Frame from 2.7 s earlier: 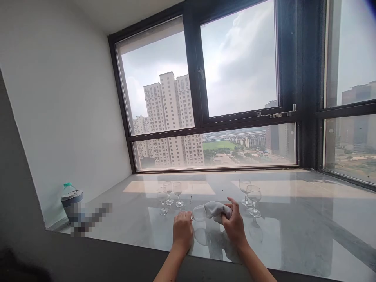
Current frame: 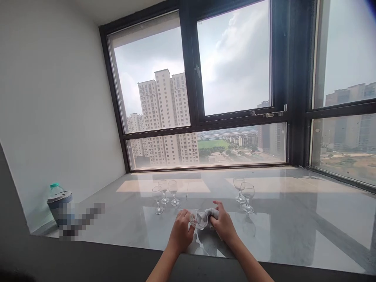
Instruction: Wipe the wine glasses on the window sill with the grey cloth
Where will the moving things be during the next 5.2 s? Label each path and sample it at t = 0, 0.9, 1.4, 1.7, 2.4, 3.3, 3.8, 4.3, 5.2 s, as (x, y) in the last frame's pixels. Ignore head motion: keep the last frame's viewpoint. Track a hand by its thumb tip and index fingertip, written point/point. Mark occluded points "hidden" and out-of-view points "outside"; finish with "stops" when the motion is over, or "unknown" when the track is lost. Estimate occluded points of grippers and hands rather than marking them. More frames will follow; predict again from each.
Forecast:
grey cloth: (206, 218) (206, 230) (206, 230) (206, 230) (197, 223) (201, 219) (200, 217) (202, 209) (188, 215)
clear wine glass: (199, 220) (191, 207) (259, 214) (259, 211) (255, 209) stops
clear wine glass: (157, 200) (157, 200) (157, 200) (157, 200) (157, 200) (159, 198) (186, 210) (187, 210) (187, 213)
left hand: (193, 219)/(196, 221) (192, 218)/(189, 204) (196, 226)/(190, 204) (195, 223)/(190, 205) (190, 220)/(189, 207) (164, 201)/(162, 203) (181, 217)/(182, 216) (182, 217)/(182, 215) (181, 220)/(182, 217)
right hand: (213, 216)/(212, 203) (191, 210)/(195, 188) (249, 198)/(266, 188) (247, 195)/(262, 185) (200, 226)/(198, 206) (210, 221)/(206, 198) (210, 218)/(209, 197) (213, 207)/(214, 194) (196, 214)/(187, 197)

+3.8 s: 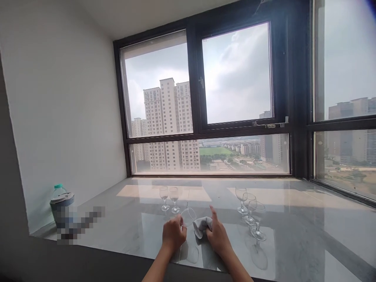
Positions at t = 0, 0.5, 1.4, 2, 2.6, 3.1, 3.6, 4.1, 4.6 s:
grey cloth: (202, 226) (204, 217) (190, 223) (186, 214) (180, 230) (185, 240) stops
clear wine glass: (187, 219) (188, 219) (187, 222) (183, 215) (163, 210) (187, 215) (202, 192) (232, 201) (229, 198)
left hand: (182, 226)/(183, 225) (182, 226)/(182, 224) (181, 229)/(183, 226) (178, 222)/(178, 224) (171, 209)/(175, 215) (184, 219)/(184, 219) (187, 224)/(180, 207) (187, 225)/(182, 210) (188, 225)/(183, 212)
right hand: (211, 229)/(210, 206) (214, 217)/(215, 203) (197, 224)/(188, 205) (189, 215)/(190, 202) (185, 232)/(186, 211) (183, 222)/(194, 200) (201, 191)/(209, 179) (225, 192)/(229, 181) (226, 191)/(231, 180)

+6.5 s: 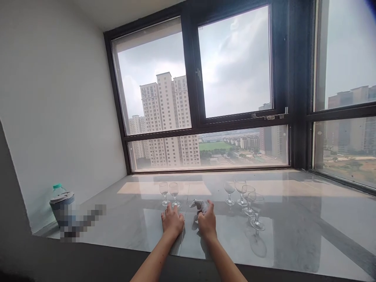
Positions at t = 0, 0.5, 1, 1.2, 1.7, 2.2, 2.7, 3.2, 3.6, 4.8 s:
grey cloth: (199, 208) (201, 206) (201, 206) (201, 206) (201, 206) (200, 207) (200, 211) (201, 209) (199, 210) (188, 214)
clear wine glass: (174, 193) (174, 193) (177, 196) (180, 200) (174, 201) (179, 206) (187, 215) (192, 215) (190, 212) (186, 205)
left hand: (179, 215)/(176, 205) (181, 207)/(181, 204) (177, 206)/(176, 212) (177, 207)/(173, 211) (173, 206)/(173, 211) (173, 210)/(176, 216) (180, 213)/(178, 221) (185, 218)/(185, 221) (181, 217)/(184, 217) (181, 213)/(183, 215)
right hand: (203, 212)/(208, 200) (203, 210)/(208, 200) (203, 209)/(209, 200) (203, 209)/(209, 200) (203, 209)/(210, 200) (202, 208)/(209, 201) (203, 219)/(205, 200) (205, 211)/(206, 204) (205, 209)/(206, 203) (194, 212)/(198, 200)

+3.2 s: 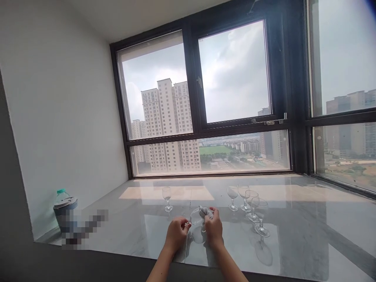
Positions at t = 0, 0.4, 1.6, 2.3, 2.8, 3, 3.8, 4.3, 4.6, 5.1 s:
grey cloth: (205, 214) (204, 214) (193, 218) (192, 228) (193, 233) (196, 236) stops
clear wine glass: (196, 220) (194, 217) (189, 209) (184, 210) (186, 207) (193, 211) (219, 196) (231, 198) stops
left hand: (189, 224)/(189, 227) (185, 222)/(188, 222) (184, 218)/(187, 220) (186, 218)/(188, 216) (185, 217)/(186, 219) (188, 219)/(190, 220) (195, 229)/(189, 211) (195, 228)/(190, 213) stops
right hand: (209, 216)/(210, 209) (209, 214)/(209, 208) (198, 217)/(201, 205) (193, 223)/(194, 207) (192, 216)/(198, 204) (190, 217)/(202, 201) (217, 198)/(227, 186) (229, 202)/(239, 191) (231, 202)/(242, 191) (231, 202)/(239, 188)

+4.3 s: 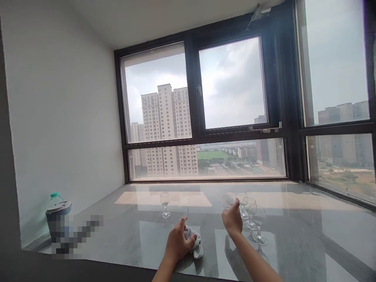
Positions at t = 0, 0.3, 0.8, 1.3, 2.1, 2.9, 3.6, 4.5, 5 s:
grey cloth: (195, 244) (195, 244) (195, 244) (195, 244) (192, 237) (197, 222) (200, 219) (206, 215) (208, 218)
clear wine glass: (230, 205) (231, 205) (231, 205) (234, 213) stops
clear wine glass: (164, 204) (164, 204) (164, 204) (164, 204) (164, 204) (164, 203) (175, 208) (184, 210) (189, 213)
left hand: (193, 236)/(188, 220) (193, 236)/(189, 221) (192, 235)/(188, 221) (193, 235)/(189, 222) (185, 229)/(182, 215) (168, 220)/(167, 218) (178, 220)/(178, 223) (179, 222)/(181, 225) (179, 221)/(182, 219)
right hand: (228, 209)/(238, 198) (230, 209)/(240, 198) (230, 209)/(237, 195) (216, 225)/(218, 211) (194, 235)/(189, 219) (201, 232)/(199, 211) (202, 225)/(203, 210) (211, 218)/(216, 209) (214, 222)/(217, 210)

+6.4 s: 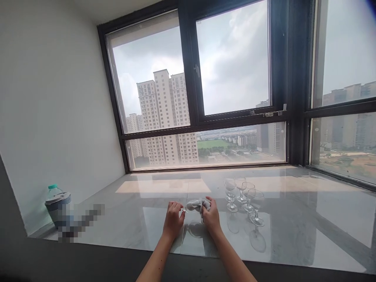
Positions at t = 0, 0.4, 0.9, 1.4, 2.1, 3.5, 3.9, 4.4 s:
grey cloth: (197, 206) (194, 214) (191, 216) (191, 214) (194, 226) (189, 211) (191, 214) (208, 235)
clear wine glass: (190, 207) (180, 199) (176, 194) (181, 199) (194, 205) (229, 203) stops
left hand: (182, 211)/(184, 210) (178, 204)/(179, 208) (179, 205)/(181, 211) (182, 208)/(187, 208) (191, 217)/(191, 213) (182, 212)/(182, 207) (184, 211)/(187, 210) (180, 206)/(183, 209)
right hand: (203, 205)/(206, 198) (202, 209)/(204, 199) (198, 210)/(197, 201) (197, 210)/(199, 198) (192, 208)/(201, 193) (224, 197)/(242, 193) (195, 215)/(196, 195) (223, 244)/(210, 217)

